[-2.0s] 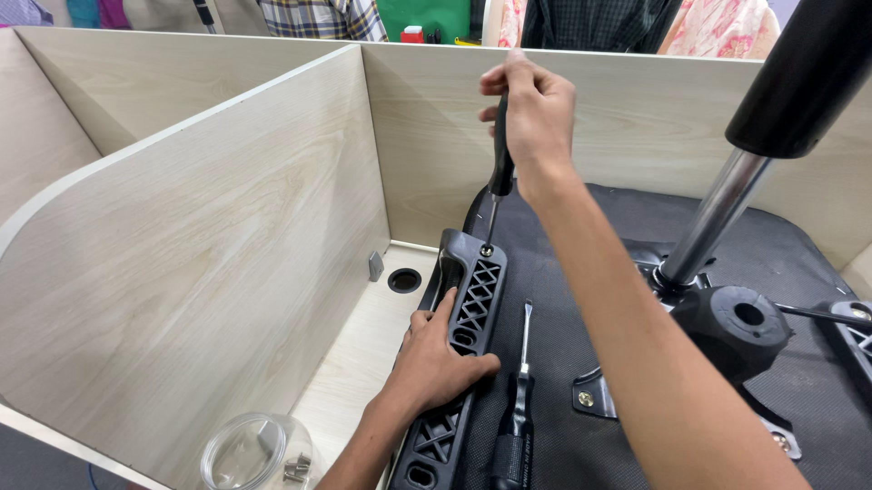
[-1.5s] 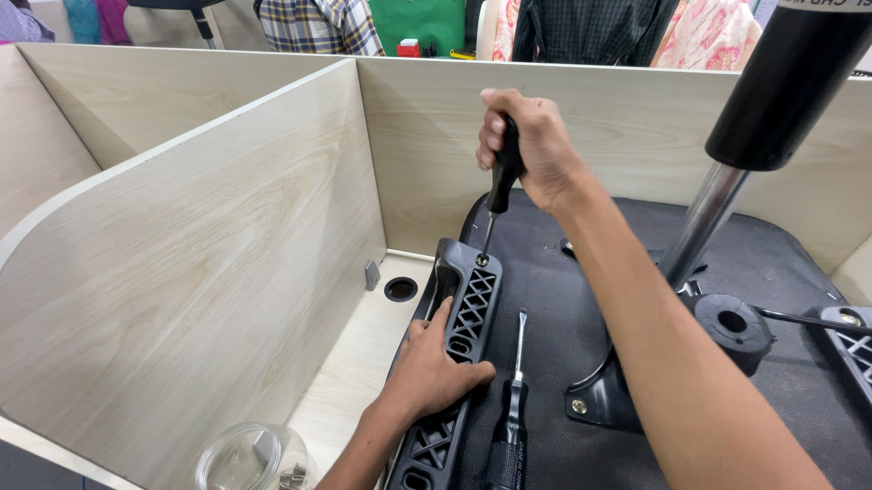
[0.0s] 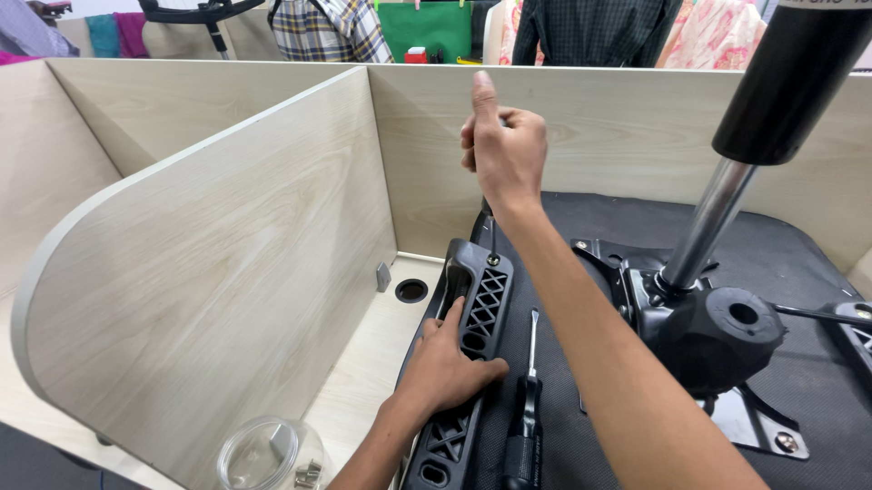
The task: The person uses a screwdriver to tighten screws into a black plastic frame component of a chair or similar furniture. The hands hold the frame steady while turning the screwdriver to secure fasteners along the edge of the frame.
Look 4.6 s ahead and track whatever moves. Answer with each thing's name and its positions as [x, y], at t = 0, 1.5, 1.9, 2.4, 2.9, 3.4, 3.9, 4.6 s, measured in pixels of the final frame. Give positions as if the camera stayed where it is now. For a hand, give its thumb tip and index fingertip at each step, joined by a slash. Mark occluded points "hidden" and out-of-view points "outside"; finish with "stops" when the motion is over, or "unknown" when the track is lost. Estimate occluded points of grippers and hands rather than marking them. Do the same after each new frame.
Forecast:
black-handled screwdriver: [495, 188] [515, 173] [498, 175] [497, 182] [489, 167] [495, 178] [508, 178] [504, 175]
right hand: [481, 82]/[471, 145] [519, 90]/[523, 111] [479, 98]/[504, 124] [506, 87]/[497, 114] [477, 89]/[477, 113] [483, 98]/[504, 123] [525, 82]/[515, 109] [502, 98]/[513, 118]

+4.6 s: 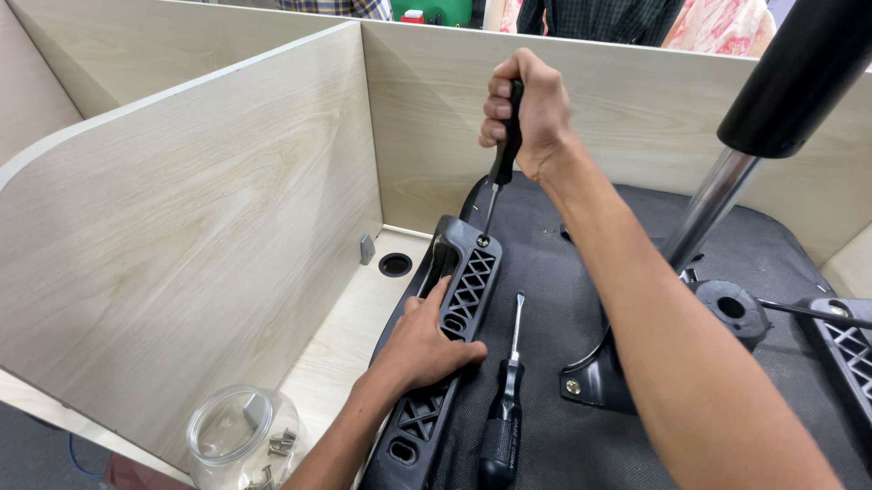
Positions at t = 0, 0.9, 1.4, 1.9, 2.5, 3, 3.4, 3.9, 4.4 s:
black-handled screwdriver: [505, 154] [506, 152] [498, 159] [510, 154] [492, 158] [526, 161] [508, 159] [511, 158] [517, 152]
right hand: [508, 70]/[519, 93] [502, 70]/[518, 97] [513, 51]/[490, 88] [519, 58]/[522, 86] [495, 49]/[491, 95] [554, 50]/[539, 84] [513, 64]/[527, 81] [534, 51]/[516, 69] [537, 62]/[528, 95]

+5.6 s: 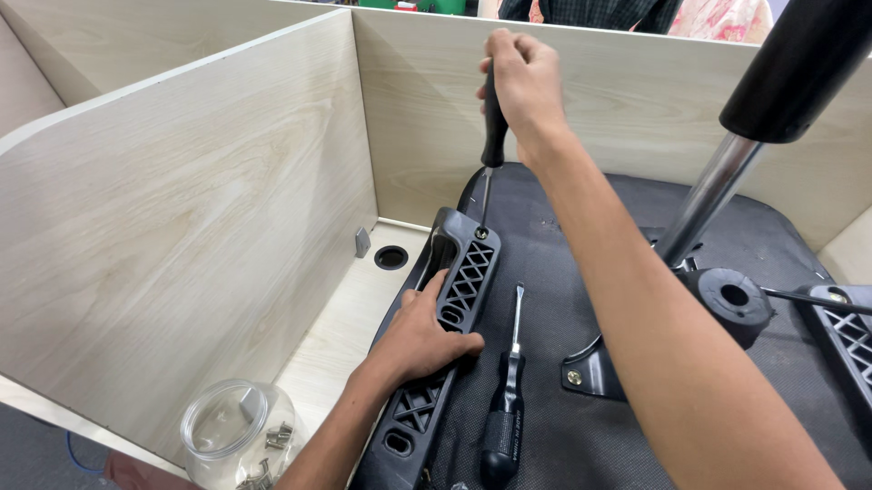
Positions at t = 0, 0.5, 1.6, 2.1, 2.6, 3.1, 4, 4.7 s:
black-handled screwdriver: [493, 140] [512, 141] [495, 143] [507, 144] [508, 144] [524, 155] [486, 214] [633, 183]
left hand: [474, 354]/[440, 272] [476, 354]/[445, 270] [480, 354]/[447, 270] [481, 352]/[446, 268] [477, 353]/[444, 266] [479, 353]/[445, 268] [475, 349]/[441, 266] [491, 255]/[471, 229]
right hand: [496, 31]/[483, 55] [513, 44]/[529, 72] [493, 35]/[487, 75] [513, 38]/[493, 69] [508, 51]/[523, 79] [559, 37]/[542, 75] [429, 143]/[467, 154] [668, 62]/[659, 102]

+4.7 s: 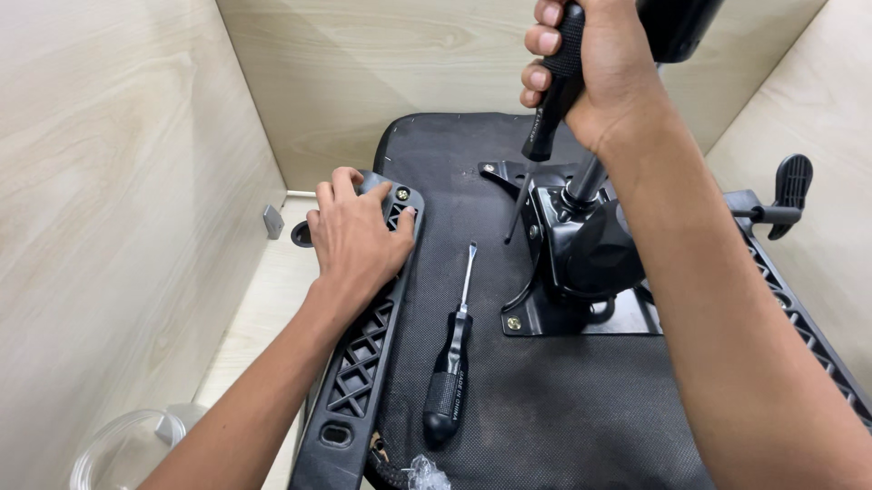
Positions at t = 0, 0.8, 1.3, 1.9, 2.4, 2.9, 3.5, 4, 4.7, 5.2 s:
black-handled screwdriver: [546, 122] [434, 85] [434, 87] [433, 87] [433, 88] [428, 82] [436, 95] [481, 114] [438, 89] [431, 101]
left hand: [412, 220]/[388, 194] [415, 209]/[349, 152] [415, 217]/[355, 173] [416, 218]/[357, 174] [418, 220]/[357, 174] [419, 216]/[356, 173] [418, 217]/[356, 171] [421, 219]/[358, 174] [424, 214]/[383, 176] [436, 245]/[368, 182]
right hand: outside/[564, 26] outside/[440, 8] outside outside/[453, 6] outside/[456, 8] outside outside outside/[528, 30] outside/[451, 7] outside/[430, 7]

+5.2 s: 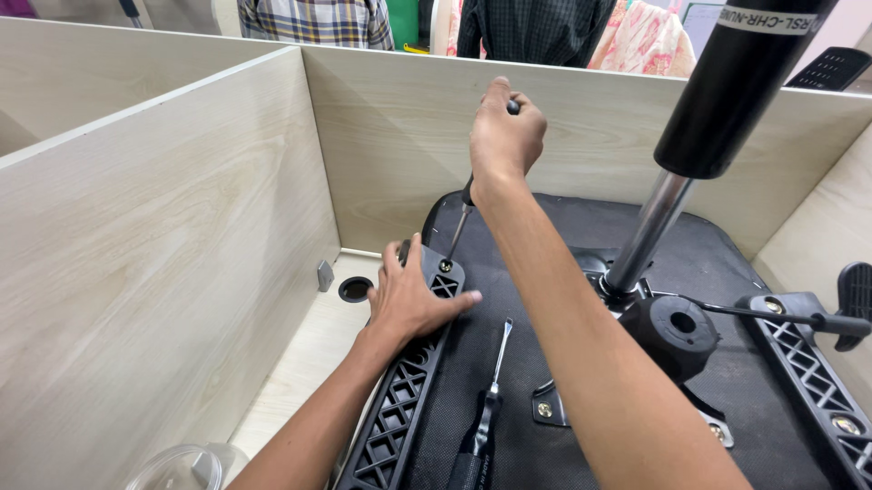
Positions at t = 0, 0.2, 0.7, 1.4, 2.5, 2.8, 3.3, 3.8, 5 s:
black-handled screwdriver: [474, 184] [477, 184] [480, 182] [467, 175] [472, 172] [468, 182] [481, 186] [466, 178] [523, 211]
left hand: [470, 308]/[412, 245] [464, 347]/[408, 318] [455, 348]/[433, 341] [450, 348]/[434, 346] [447, 346]/[437, 349] [448, 352]/[438, 353] [446, 353]/[435, 351] [449, 349]/[437, 350] [465, 332]/[397, 257]
right hand: [501, 82]/[479, 111] [490, 86]/[474, 118] [483, 97]/[503, 124] [464, 84]/[470, 115] [497, 82]/[478, 102] [472, 97]/[488, 124] [509, 97]/[498, 118] [493, 75]/[465, 106] [597, 128]/[573, 163]

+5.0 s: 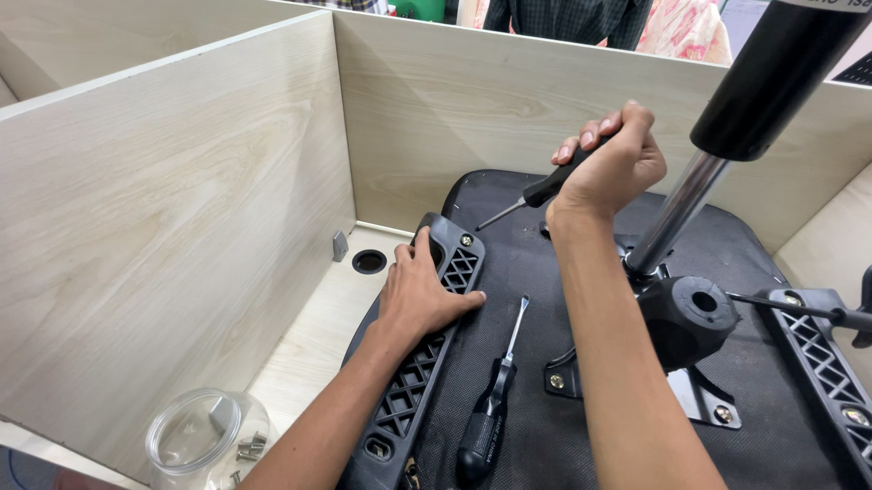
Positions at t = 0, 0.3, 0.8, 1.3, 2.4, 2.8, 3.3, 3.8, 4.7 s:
black-handled screwdriver: [548, 185] [536, 182] [511, 168] [532, 178] [471, 169] [516, 165] [512, 156] stops
left hand: [480, 304]/[416, 229] [478, 305]/[414, 228] [477, 305]/[413, 227] [479, 306]/[415, 227] [470, 301]/[447, 294] [471, 303]/[440, 294] [468, 310]/[421, 283] [471, 306]/[422, 284] [464, 308]/[416, 278]
right hand: [629, 103]/[602, 138] [605, 96]/[581, 131] [550, 74]/[532, 119] [592, 91]/[571, 132] [462, 88]/[487, 126] [578, 47]/[541, 89] [535, 57]/[555, 94] [572, 69]/[545, 83] [559, 60]/[535, 80]

